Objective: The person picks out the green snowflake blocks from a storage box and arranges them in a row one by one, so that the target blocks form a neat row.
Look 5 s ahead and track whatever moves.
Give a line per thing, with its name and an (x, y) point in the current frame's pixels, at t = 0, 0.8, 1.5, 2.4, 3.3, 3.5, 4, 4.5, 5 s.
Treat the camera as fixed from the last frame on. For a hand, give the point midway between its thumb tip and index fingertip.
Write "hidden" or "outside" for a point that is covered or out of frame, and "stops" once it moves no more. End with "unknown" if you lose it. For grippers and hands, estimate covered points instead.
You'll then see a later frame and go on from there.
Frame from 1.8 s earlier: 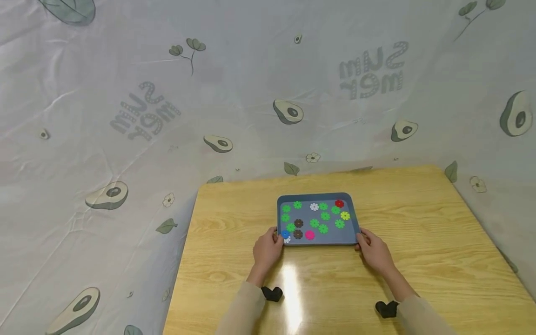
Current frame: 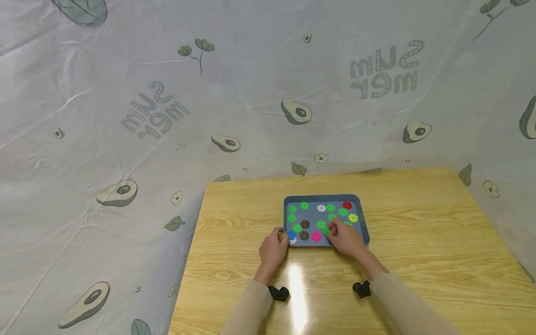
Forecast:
green snowflake block: (327, 232) (295, 260) stops
green snowflake block: (297, 228) (297, 228) (297, 228) (297, 229) (298, 233) (298, 245) (307, 260) stops
right hand: (332, 232) (301, 259) (300, 247) (300, 228) (300, 233) (302, 244) (310, 259) (308, 260) (312, 246)

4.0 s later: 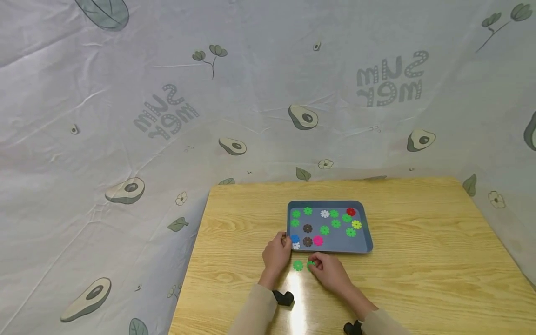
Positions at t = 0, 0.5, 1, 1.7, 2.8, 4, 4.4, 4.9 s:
green snowflake block: (324, 230) (324, 230) (324, 230) (325, 229) (325, 229) (318, 265) stops
right hand: (313, 264) (311, 265) (316, 250) (329, 229) (327, 228) (322, 264) (321, 266) (318, 261)

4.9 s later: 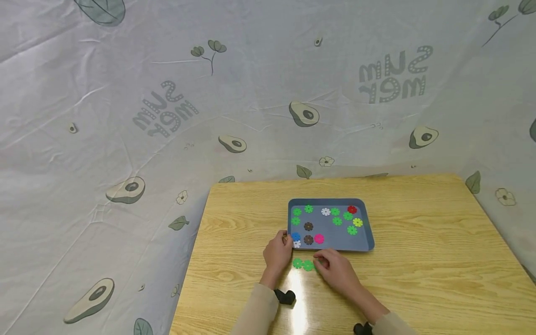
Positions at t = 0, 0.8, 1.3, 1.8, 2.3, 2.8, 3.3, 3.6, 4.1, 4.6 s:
green snowflake block: (296, 221) (296, 221) (296, 221) (297, 222) (296, 222) (302, 231) (323, 253) (330, 261) (330, 265) (329, 268)
right hand: (319, 260) (304, 220) (300, 221) (300, 222) (299, 222) (304, 232) (325, 254) (333, 260) (332, 265) (334, 259)

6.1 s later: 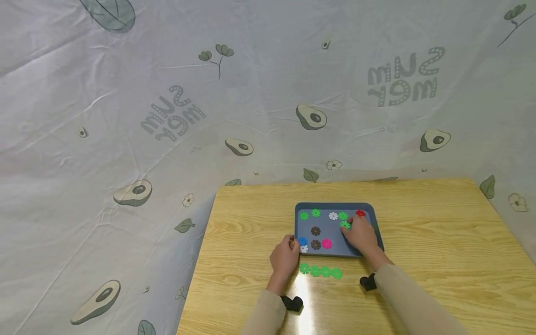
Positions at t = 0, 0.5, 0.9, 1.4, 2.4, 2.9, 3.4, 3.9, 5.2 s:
green snowflake block: (345, 225) (343, 227) (342, 242) (347, 266) (347, 274) stops
green snowflake block: (360, 236) (360, 236) (360, 236) (360, 236) (360, 236) (360, 236) (360, 235) (357, 235) (358, 251)
right hand: (351, 226) (347, 227) (346, 242) (352, 263) (353, 271) (360, 252) (362, 235) (363, 236) (363, 250)

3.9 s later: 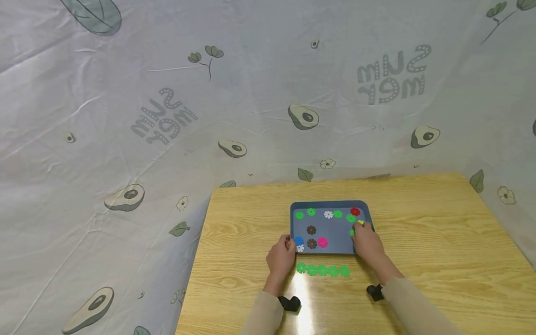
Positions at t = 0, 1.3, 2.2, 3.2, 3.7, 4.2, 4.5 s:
green snowflake block: (353, 233) (354, 248) (356, 268) stops
right hand: (358, 233) (358, 247) (359, 267) (357, 256) (351, 220) (346, 212) (344, 213)

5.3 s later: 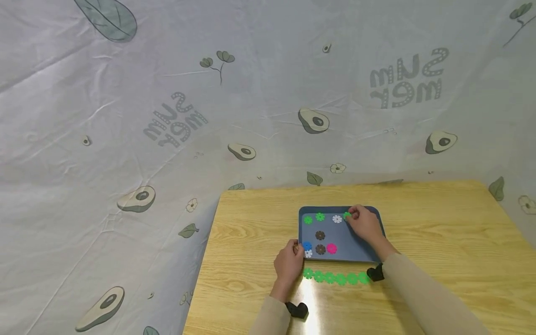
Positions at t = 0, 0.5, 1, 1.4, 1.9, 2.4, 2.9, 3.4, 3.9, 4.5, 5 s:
green snowflake block: (347, 216) (355, 231) (374, 266) (377, 277) stops
right hand: (353, 215) (361, 229) (378, 263) (382, 275) (378, 274) (373, 250) (365, 224) (367, 221) (368, 223) (365, 228) (366, 223)

